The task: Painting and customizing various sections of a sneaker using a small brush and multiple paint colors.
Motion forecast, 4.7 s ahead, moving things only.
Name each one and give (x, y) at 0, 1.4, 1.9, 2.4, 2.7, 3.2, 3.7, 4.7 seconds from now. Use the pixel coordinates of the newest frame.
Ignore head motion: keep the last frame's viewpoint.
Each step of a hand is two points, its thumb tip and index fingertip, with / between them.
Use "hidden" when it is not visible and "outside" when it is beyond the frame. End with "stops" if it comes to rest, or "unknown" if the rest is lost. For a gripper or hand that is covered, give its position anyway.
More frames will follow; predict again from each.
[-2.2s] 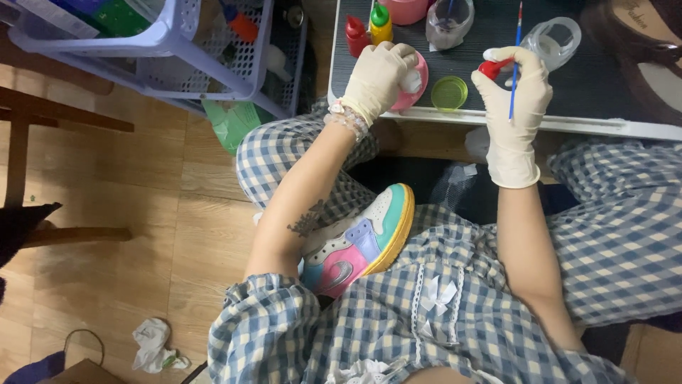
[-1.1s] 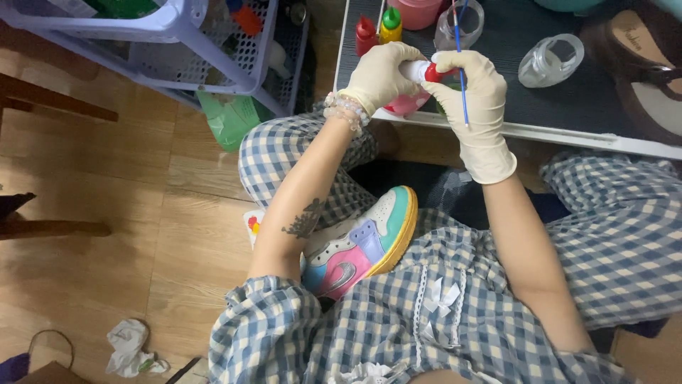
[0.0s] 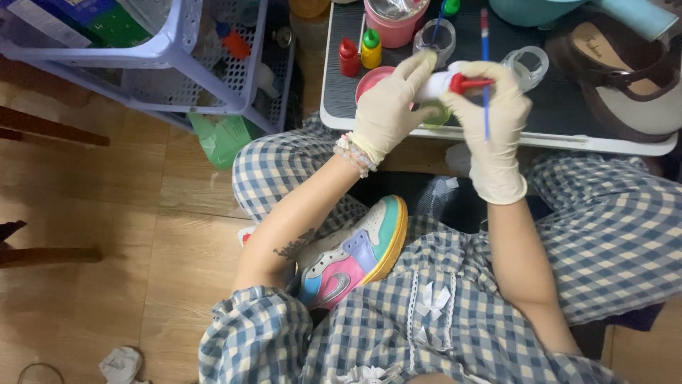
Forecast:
multicolored sneaker: (353, 253) (347, 238) (327, 173) (282, 182) (281, 180) (277, 178) (275, 176) (278, 185)
thin blue paintbrush: (486, 73) hidden hidden (614, 60) (631, 53) (555, 53) (555, 53) (558, 60)
white paint squeeze bottle: (435, 86) (466, 81) stops
red nozzle cap: (464, 83) (479, 67) stops
left hand: (434, 109)/(432, 53) (308, 251)/(315, 245) (250, 199)/(253, 206) (221, 177)/(227, 204) (230, 178)/(205, 214) (225, 174)/(215, 178) (222, 168)/(222, 176) (219, 177)/(222, 196)

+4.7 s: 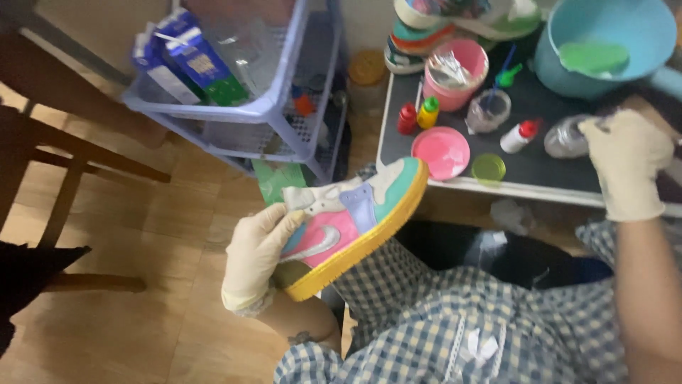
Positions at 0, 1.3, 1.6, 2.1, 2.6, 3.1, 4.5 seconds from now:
thin blue paintbrush: (604, 123) (674, 113) (671, 113) (664, 113) (609, 122) (670, 119) (490, 145)
left hand: (303, 213)/(302, 230) (305, 208)/(308, 216) (303, 208)/(307, 212) (304, 208)/(308, 209) (304, 207)/(307, 214) (303, 205)/(304, 219) (301, 207)/(305, 211)
right hand: (583, 122)/(612, 134) (663, 106)/(669, 121) (664, 106)/(669, 122) (653, 108)/(658, 111) (587, 126)/(602, 134) (664, 103)/(645, 109) (481, 143)/(475, 143)

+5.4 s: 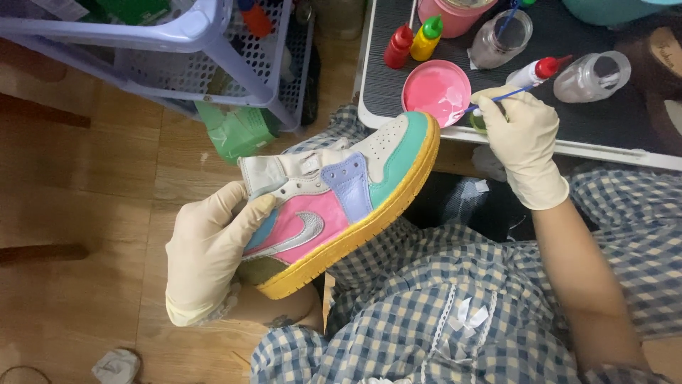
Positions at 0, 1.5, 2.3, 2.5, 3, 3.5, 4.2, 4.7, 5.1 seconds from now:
multicolored sneaker: (337, 201) (335, 202) (342, 206) (345, 213) (341, 214) (344, 216) (343, 218) (341, 216) (341, 211)
thin blue paintbrush: (496, 99) (505, 104) (522, 233) (495, 269) (455, 259) (461, 231) (460, 200) (470, 253) (450, 256)
left hand: (270, 196)/(273, 204) (268, 195)/(271, 202) (283, 205)/(234, 237) (285, 216)/(246, 240) (293, 219)/(249, 240) (294, 216)/(250, 239) (296, 210)/(256, 235) (295, 214)/(250, 237) (300, 215)/(251, 235)
right hand: (482, 98)/(481, 98) (493, 100)/(486, 103) (560, 234)/(556, 243) (512, 273)/(493, 251) (448, 264)/(428, 246) (457, 237)/(434, 223) (416, 209)/(411, 195) (417, 247)/(417, 231) (408, 253)/(403, 236)

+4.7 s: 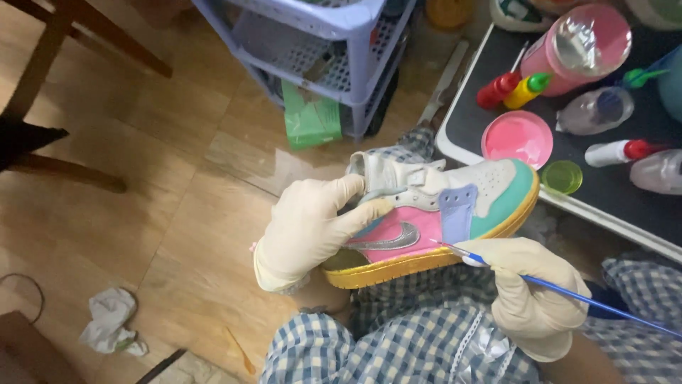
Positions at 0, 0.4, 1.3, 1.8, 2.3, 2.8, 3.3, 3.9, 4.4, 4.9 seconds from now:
thin blue paintbrush: (554, 287) (537, 284) (533, 285) (536, 285) (536, 295) (535, 294) (536, 289) (542, 287) (543, 292) (541, 293)
right hand: (500, 267)/(498, 254) (495, 269)/(484, 254) (493, 252)/(479, 248) (501, 246)/(481, 247) (495, 261)/(483, 257) (491, 263)/(485, 262) (493, 253)/(489, 255) (507, 254)/(490, 257) (502, 256)/(499, 262) (503, 259)/(492, 259)

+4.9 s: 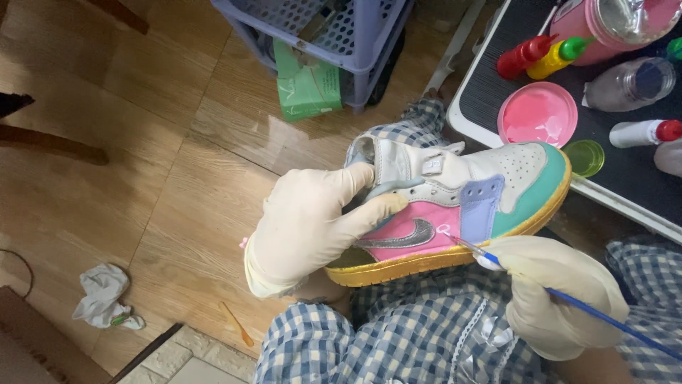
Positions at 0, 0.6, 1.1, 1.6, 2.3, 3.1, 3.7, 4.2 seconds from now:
multicolored sneaker: (448, 210) (446, 209) (445, 211) (447, 211) (448, 212) (451, 215) (431, 206) (426, 206)
thin blue paintbrush: (565, 299) (564, 296) (566, 297) (566, 300) (567, 301) outside outside outside
left hand: (399, 201)/(341, 206) (399, 202)/(343, 205) (399, 201)/(344, 206) (400, 203)/(351, 202) (402, 204)/(346, 205) (395, 197)/(341, 211) (377, 191)/(343, 211) (375, 191)/(347, 208)
right hand: (523, 259)/(509, 256) (517, 247)/(511, 259) (515, 247)/(510, 257) (521, 260)/(519, 261) (522, 258)/(506, 259) outside outside outside

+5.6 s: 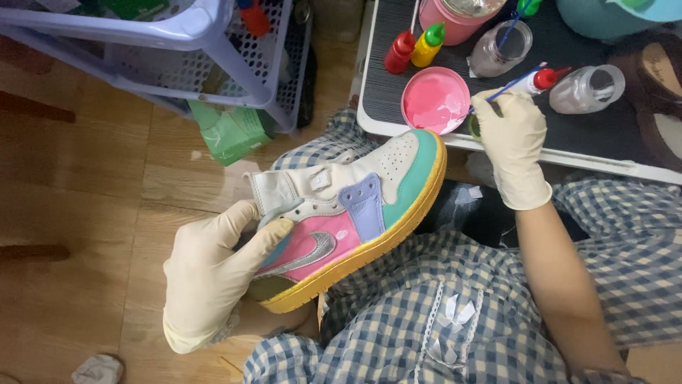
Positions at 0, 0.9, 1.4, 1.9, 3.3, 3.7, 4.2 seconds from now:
thin blue paintbrush: (501, 91) (529, 202) (452, 252) (453, 251) (454, 249) (455, 252) (453, 247)
left hand: (285, 222)/(251, 249) (295, 221)/(254, 244) (298, 221)/(254, 239) stops
right hand: (477, 100)/(485, 97) (510, 196)/(566, 201) (420, 254)/(417, 245) (417, 246)/(415, 244) (415, 239)/(415, 240) (418, 245)/(416, 242) (413, 234)/(420, 236)

